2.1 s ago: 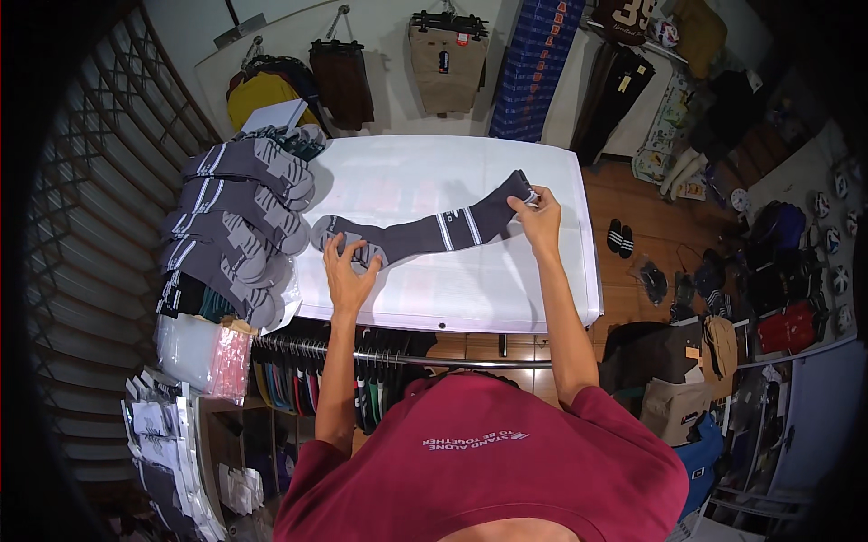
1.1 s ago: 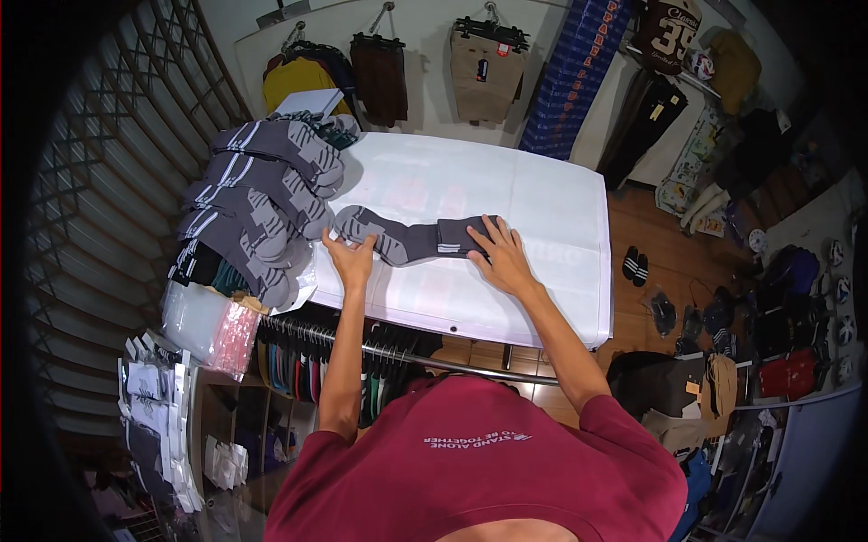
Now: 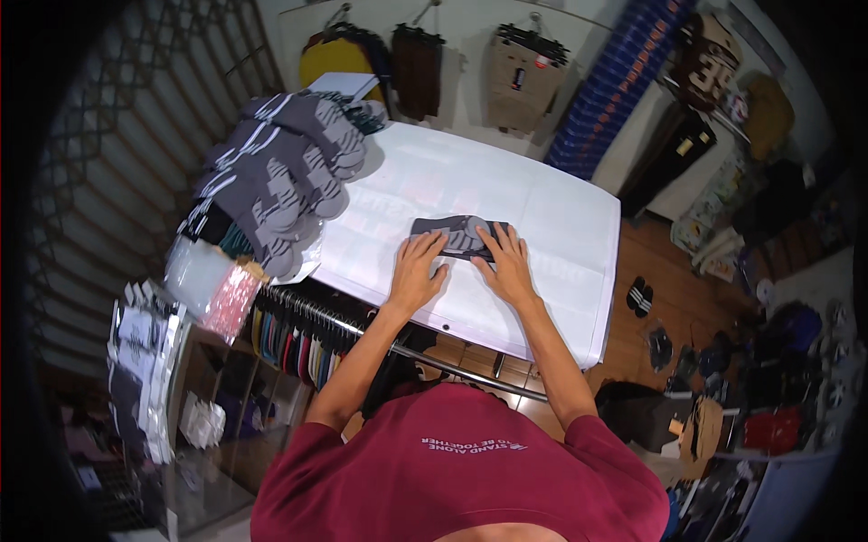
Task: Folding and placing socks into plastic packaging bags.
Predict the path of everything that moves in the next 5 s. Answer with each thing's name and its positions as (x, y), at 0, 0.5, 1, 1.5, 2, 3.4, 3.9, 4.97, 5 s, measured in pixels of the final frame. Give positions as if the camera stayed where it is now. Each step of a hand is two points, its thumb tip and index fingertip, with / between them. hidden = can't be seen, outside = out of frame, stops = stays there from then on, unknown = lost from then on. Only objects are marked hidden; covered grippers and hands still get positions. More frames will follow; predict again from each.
grey socks with white stripes: (460, 236) (461, 235) (459, 237) (459, 237) (459, 237) (459, 237) (459, 237) (547, 261) (547, 262)
clear plastic bag with white header: hidden hidden hidden hidden (231, 406) (333, 286) (382, 173) (462, 178) (468, 183)
left hand: (442, 266)/(446, 239) (390, 345)/(380, 329) (267, 418)/(261, 413) (211, 415)/(202, 416) (212, 412)/(211, 414) (241, 284)/(238, 275) (352, 177)/(351, 175) (453, 239)/(458, 240) (452, 243)/(458, 244)
right hand: (475, 262)/(479, 230) (483, 259)/(492, 225) (293, 382)/(289, 373) (224, 394)/(222, 389) (213, 381)/(214, 378) (429, 297)/(426, 295) (490, 252)/(492, 236) (531, 278)/(564, 259) (531, 279)/(566, 260)

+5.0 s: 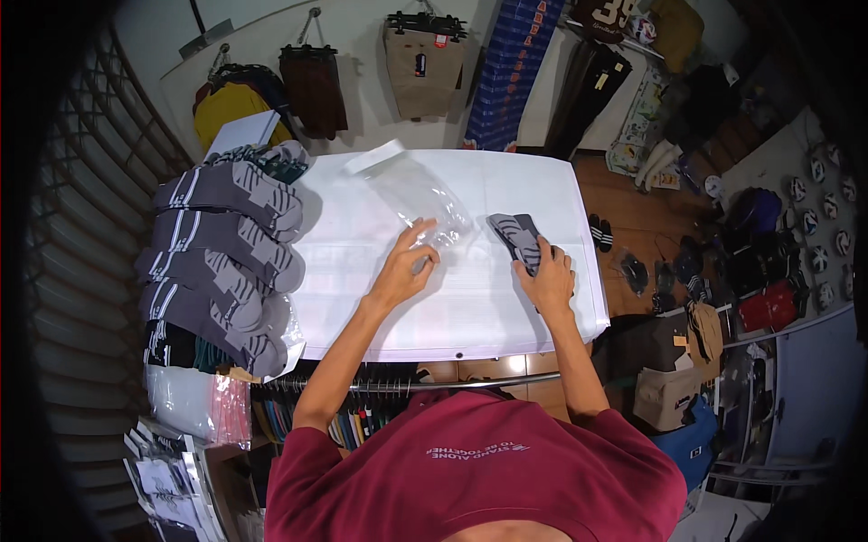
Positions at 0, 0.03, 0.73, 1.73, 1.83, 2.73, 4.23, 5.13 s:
grey socks with white stripes: (523, 249) (524, 250) (519, 252) (504, 270) (502, 271) (504, 278) (496, 282) (488, 275)
clear plastic bag with white header: (414, 196) (422, 199) (431, 201) (430, 197) (431, 197) (439, 202) (430, 203) (407, 207)
left hand: (426, 262)/(432, 261) (427, 266)/(433, 265) (444, 265)/(453, 261) (457, 268)/(448, 254) (457, 268)/(449, 252) (441, 262)/(439, 253) (432, 271)/(441, 256) (441, 273)/(441, 249)
right hand: (514, 271)/(539, 241) (514, 272)/(541, 242) (510, 267)/(532, 235) (514, 282)/(509, 249) (509, 284)/(503, 250) (511, 295)/(513, 260) (502, 292)/(494, 264) (474, 295)/(475, 255)

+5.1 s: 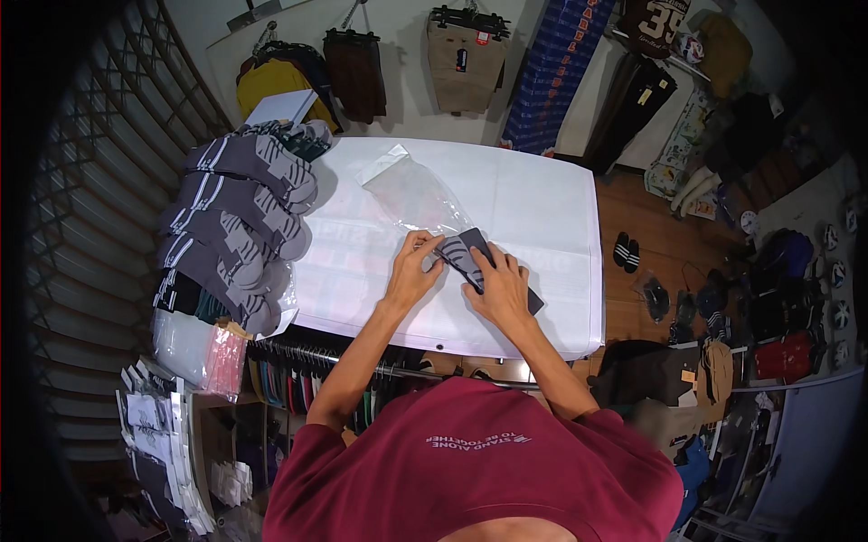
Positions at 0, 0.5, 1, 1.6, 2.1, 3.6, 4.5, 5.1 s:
grey socks with white stripes: (486, 271) (482, 276) (478, 275) (478, 261) (476, 266) (474, 269) (466, 272) (458, 265)
clear plastic bag with white header: (414, 194) (410, 197) (406, 198) (393, 201) (395, 190) (396, 193) (379, 190) (374, 192)
left hand: (440, 263)/(442, 239) (429, 260)/(430, 240) (423, 261)/(429, 241) (418, 258)/(420, 236) (414, 253)/(407, 236) (415, 241)/(415, 239) (412, 247)/(410, 242) (410, 256)/(403, 236)
right hand: (470, 290)/(476, 249) (467, 283)/(464, 246) (469, 276)/(457, 245) (467, 261)/(451, 235) (456, 258)/(447, 229) (454, 266)/(448, 233) (441, 268)/(446, 235) (433, 267)/(436, 236)

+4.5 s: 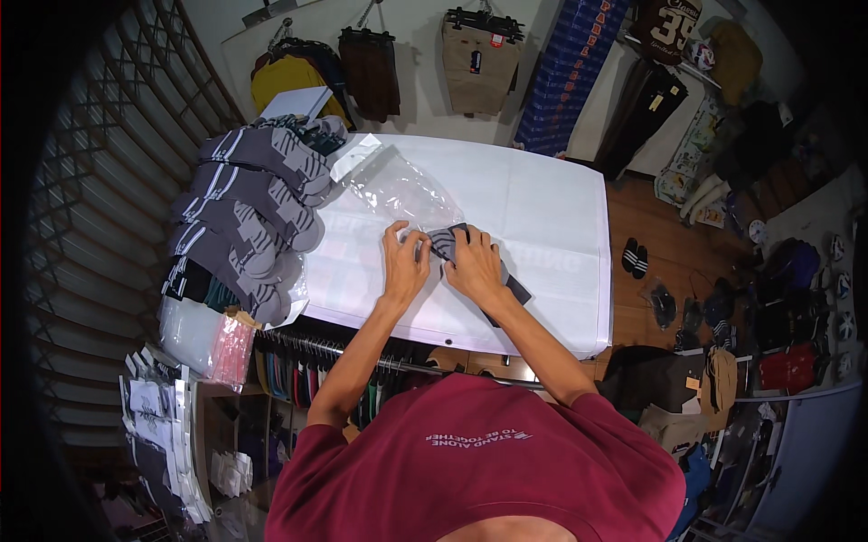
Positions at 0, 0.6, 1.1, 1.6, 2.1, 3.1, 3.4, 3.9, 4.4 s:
grey socks with white stripes: (477, 270) (470, 262) (467, 258) (461, 254) (465, 254) (459, 248) (452, 242) (437, 231) (436, 234)
clear plastic bag with white header: (393, 186) (389, 187) (381, 188) (376, 191) (381, 187) (418, 182) (417, 188) (401, 195) (394, 195)
right hand: (452, 265)/(459, 233) (444, 264)/(449, 234) (442, 259)/(441, 237) (435, 249)/(433, 227) (454, 212)/(453, 219) (450, 262)/(459, 225) (456, 275)/(472, 240) (451, 274)/(458, 243) (442, 238)/(443, 220)

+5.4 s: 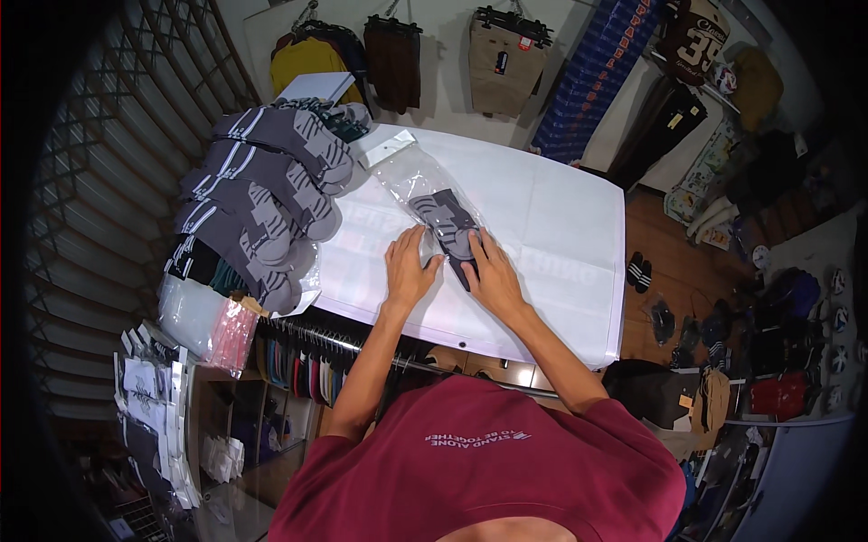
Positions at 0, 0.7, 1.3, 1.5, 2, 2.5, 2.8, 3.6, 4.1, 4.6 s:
grey socks with white stripes: (454, 233) (446, 226) (428, 207) (425, 201) (419, 192) (432, 195) stops
left hand: (438, 258)/(422, 227) (438, 259)/(421, 228) (439, 260)/(422, 228) (439, 259)/(422, 226) (440, 260)/(422, 228) (436, 267)/(427, 232) (427, 267)/(423, 237) (412, 269)/(420, 262) (419, 251)/(414, 253) (420, 242)/(413, 246)
right hand: (465, 266)/(474, 232) (466, 275)/(464, 250) (465, 252)/(448, 228) (462, 249)/(442, 224) (463, 244)/(442, 216) (436, 263)/(451, 221) (463, 269)/(458, 245) (481, 253)/(477, 249) (472, 236)/(475, 235) (467, 232)/(475, 233)

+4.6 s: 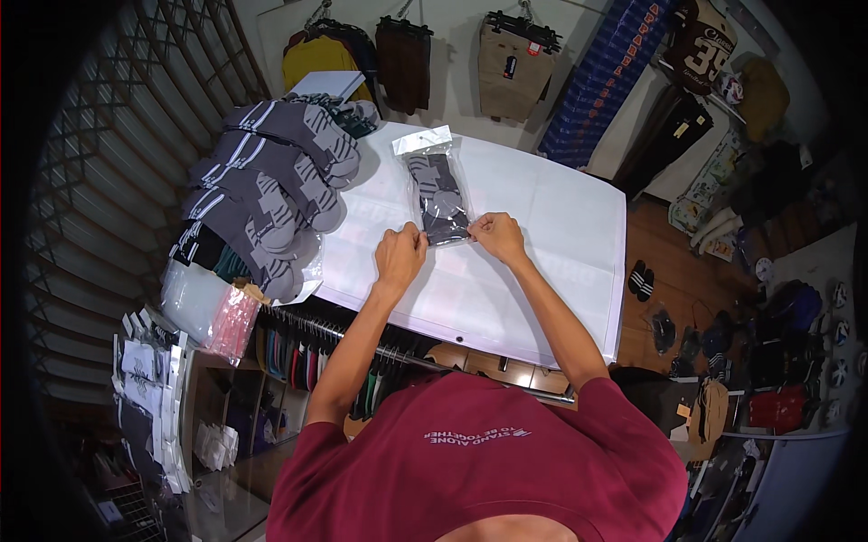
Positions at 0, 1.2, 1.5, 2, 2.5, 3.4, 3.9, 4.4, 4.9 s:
grey socks with white stripes: (438, 198) (443, 194) (441, 222) (442, 340) (354, 475) outside (194, 514) (172, 495) (170, 504)
clear plastic bag with white header: (435, 188) (440, 184) (440, 212) (438, 328) (357, 470) outside (200, 512) (178, 495) (176, 504)
left hand: (422, 237)/(414, 241) (443, 244)/(442, 233) (431, 259)/(432, 250) (419, 371)/(413, 358) (309, 472)/(301, 464) outside (211, 524)/(204, 521) (183, 504)/(178, 506) (220, 522)/(218, 524)
right hand: (468, 230)/(477, 231) (478, 225)/(489, 219) (473, 258)/(471, 240) (480, 341)/(475, 334) (340, 437)/(347, 435) (217, 519)/(225, 518) (203, 508)/(194, 494) (182, 493)/(172, 478) (216, 504)/(203, 497)

